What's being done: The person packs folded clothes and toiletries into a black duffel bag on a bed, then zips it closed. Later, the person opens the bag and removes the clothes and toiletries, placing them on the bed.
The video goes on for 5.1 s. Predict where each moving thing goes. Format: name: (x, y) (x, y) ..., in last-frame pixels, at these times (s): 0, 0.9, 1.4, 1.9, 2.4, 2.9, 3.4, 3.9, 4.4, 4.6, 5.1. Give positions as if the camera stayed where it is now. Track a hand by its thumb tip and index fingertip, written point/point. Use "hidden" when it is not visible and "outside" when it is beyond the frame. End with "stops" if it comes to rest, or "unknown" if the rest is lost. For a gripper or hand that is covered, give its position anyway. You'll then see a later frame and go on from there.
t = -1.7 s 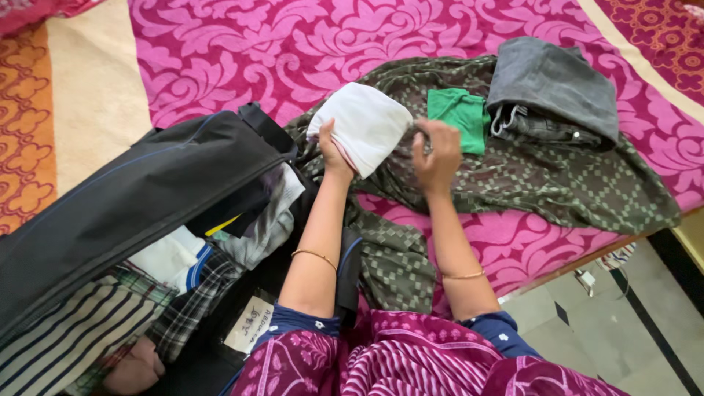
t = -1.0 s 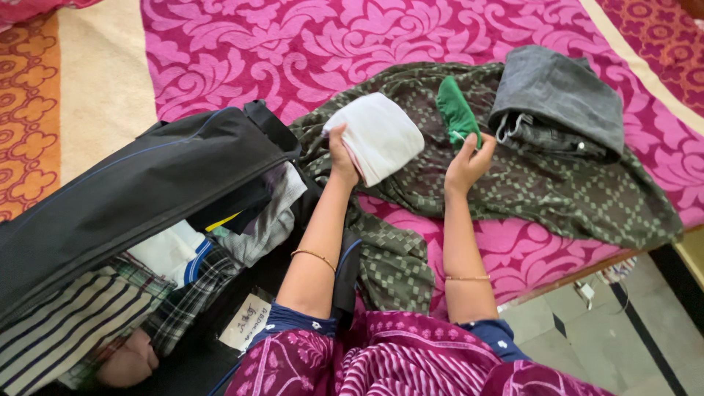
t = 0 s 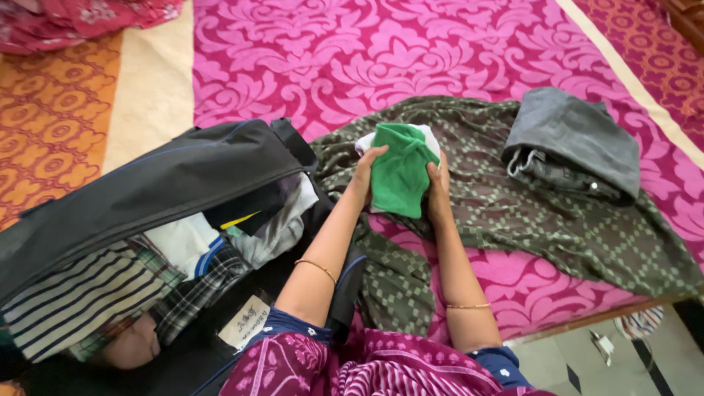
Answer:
black duffel bag: (176, 259) (176, 259) (165, 283) (155, 291) (159, 288) (159, 288) (170, 279) (162, 226) (186, 195) (166, 213) (189, 199)
folded white cloth: (380, 148) (243, 263) (190, 252) (206, 220) (199, 227) (203, 220) (152, 152) stops
folded green cloth: (400, 168) (290, 240) (249, 227) (222, 162) (195, 146) (206, 166) (205, 112) stops
left hand: (384, 147)/(402, 148) (231, 276)/(236, 222) (165, 175)/(127, 119) (191, 188)/(160, 130) (196, 188)/(174, 156) (201, 180)/(182, 151) (89, 157)/(92, 140) outside (81, 71)/(45, 64) (179, 181)/(161, 179) (222, 275)/(213, 227)
right hand: (434, 166)/(433, 144) (289, 221)/(273, 193) (244, 213)/(223, 180) (214, 141)/(225, 118) (200, 199)/(172, 171) (206, 190)/(182, 155) (317, 213)/(329, 202) (309, 101)/(314, 101) (304, 59)/(306, 47) (239, 193)/(234, 189) (270, 227)/(238, 210)

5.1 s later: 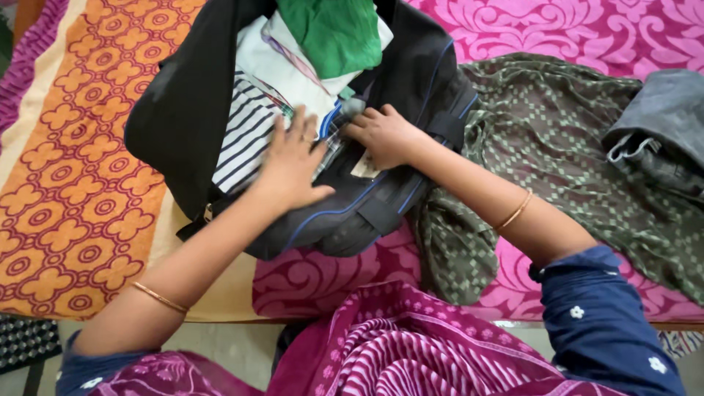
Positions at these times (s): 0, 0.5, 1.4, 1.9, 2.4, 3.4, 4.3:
black duffel bag: (308, 116) (315, 120) (299, 99) stops
folded gray jeans: (660, 126) (660, 126) (660, 126) (660, 126) outside (379, 93) (365, 52)
left hand: (326, 195)/(326, 148) (353, 197)/(335, 135) (604, 133)/(623, 107) (589, 189)/(625, 137) (552, 146)/(526, 111) (357, 82)/(373, 77) (340, 151)/(321, 158)
right hand: (375, 161)/(349, 137) (379, 146)/(367, 125) (542, 115)/(582, 86) (616, 145)/(690, 115) outside (460, 57)/outside (507, 59)/outside

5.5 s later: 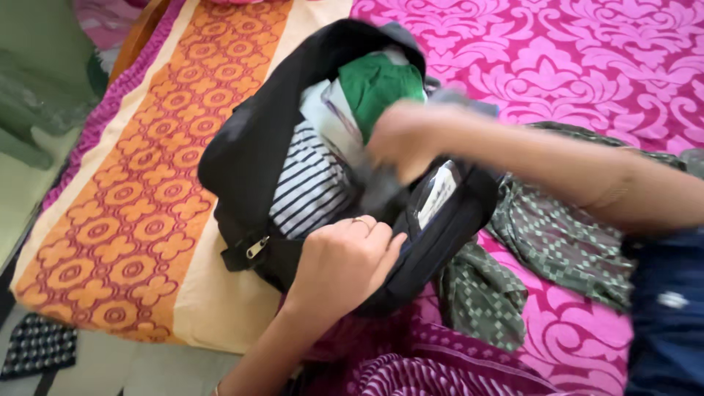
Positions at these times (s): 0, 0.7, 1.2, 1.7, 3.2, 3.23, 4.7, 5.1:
black duffel bag: (347, 176) (340, 176) (341, 172) (341, 166) (342, 165) (343, 163) (360, 165) (358, 170)
folded gray jeans: (391, 181) (394, 154) (394, 154) hidden hidden hidden hidden hidden
left hand: (399, 245)/(377, 251) (365, 207)/(338, 195) (353, 205)/(339, 191) (304, 168)/(286, 173) (212, 270)/(219, 276) (213, 271)/(217, 278) (352, 154)/(343, 150) (350, 160)/(343, 156)
right hand: (416, 169)/(402, 164) (395, 147)/(394, 150) (436, 141)/(448, 131) (429, 70)/(436, 63) (216, 262)/(213, 252) (214, 262)/(211, 253) (362, 150)/(373, 148) (366, 148)/(383, 149)

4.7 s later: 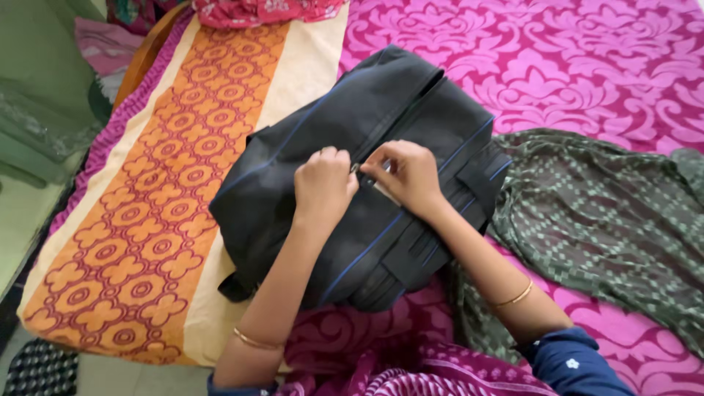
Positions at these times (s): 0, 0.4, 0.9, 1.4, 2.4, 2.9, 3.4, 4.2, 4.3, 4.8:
left hand: (353, 173)/(344, 169) (351, 178)/(344, 174) (352, 185)/(345, 176) (348, 187)/(341, 182) (389, 239)/(367, 214) (331, 177)/(340, 184) (333, 154)/(340, 168) (318, 224)/(310, 207) (333, 277)/(340, 277) (374, 310)/(370, 305)
right hand: (362, 168)/(373, 167) (367, 167)/(383, 167) (451, 79)/(465, 79) (496, 121)/(497, 117) (430, 126)/(426, 113) (367, 307)/(358, 302) (344, 292)/(350, 299) (349, 298)/(342, 297) (358, 303)/(358, 283) (492, 148)/(481, 157)

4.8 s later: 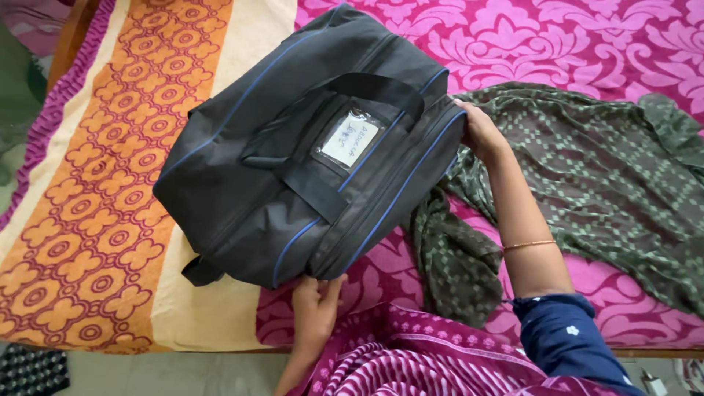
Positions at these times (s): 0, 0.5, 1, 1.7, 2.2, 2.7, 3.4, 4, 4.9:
black duffel bag: (313, 148) (306, 147) (305, 158) (299, 155) (313, 148) (309, 165) (308, 171) (294, 172) (299, 178)
white and pink toiletry bottles: hidden hidden hidden hidden hidden hidden (382, 228) (351, 224) (424, 199)
left hand: (341, 275)/(338, 271) (316, 279)/(317, 273) (320, 281)/(320, 279) (313, 268)/(305, 281) (354, 266)/(339, 242) (401, 311)/(406, 298) (371, 220)/(387, 191) (327, 205)/(355, 165) (354, 208)/(361, 179)
right hand: (458, 101)/(448, 111) (461, 100)/(455, 110) (318, 269)/(317, 260) (313, 276)/(313, 257) (355, 225)/(369, 218) (452, 110)/(459, 113) (434, 249)/(436, 244) (370, 232)/(373, 199) (417, 231)/(405, 204)

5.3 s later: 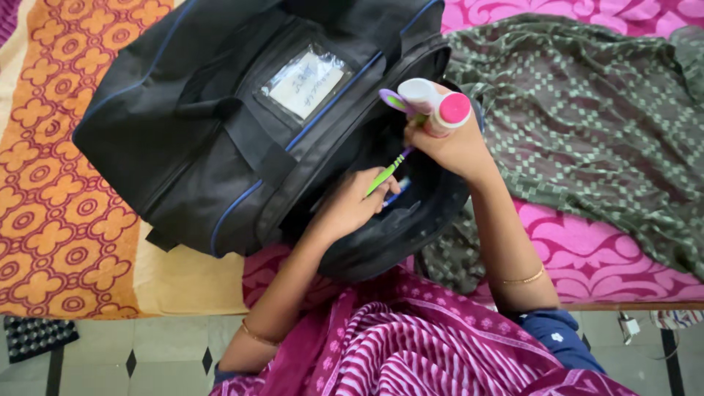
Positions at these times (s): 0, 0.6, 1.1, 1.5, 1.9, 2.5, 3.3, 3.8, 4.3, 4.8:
black duffel bag: (275, 126) (290, 105) (275, 97) (268, 84) (268, 76) (273, 80) (270, 71) (252, 23) (260, 41) (246, 60)
white and pink toiletry bottles: (437, 107) (456, 63) (443, 76) (521, 21) (426, 65) (438, 73) (440, 16) outside outside outside
green and purple toothbrush: (391, 169) (402, 115) (390, 120) (407, 87) (363, 47) (379, 63) (392, 37) outside outside outside
left hand: (389, 185)/(393, 185) (401, 137)/(406, 136) (401, 127)/(405, 128) (386, 113)/(391, 122) (359, 73)/(388, 53) (373, 83)/(393, 54) (391, 69)/(389, 22) outside outside outside
right hand: (410, 131)/(411, 101) (433, 93)/(424, 78) (420, 88)/(417, 77) (467, 43)/(459, 41) (421, 83)/(396, 94) (415, 100)/(403, 109) (403, 39)/(401, 41) outside outside outside

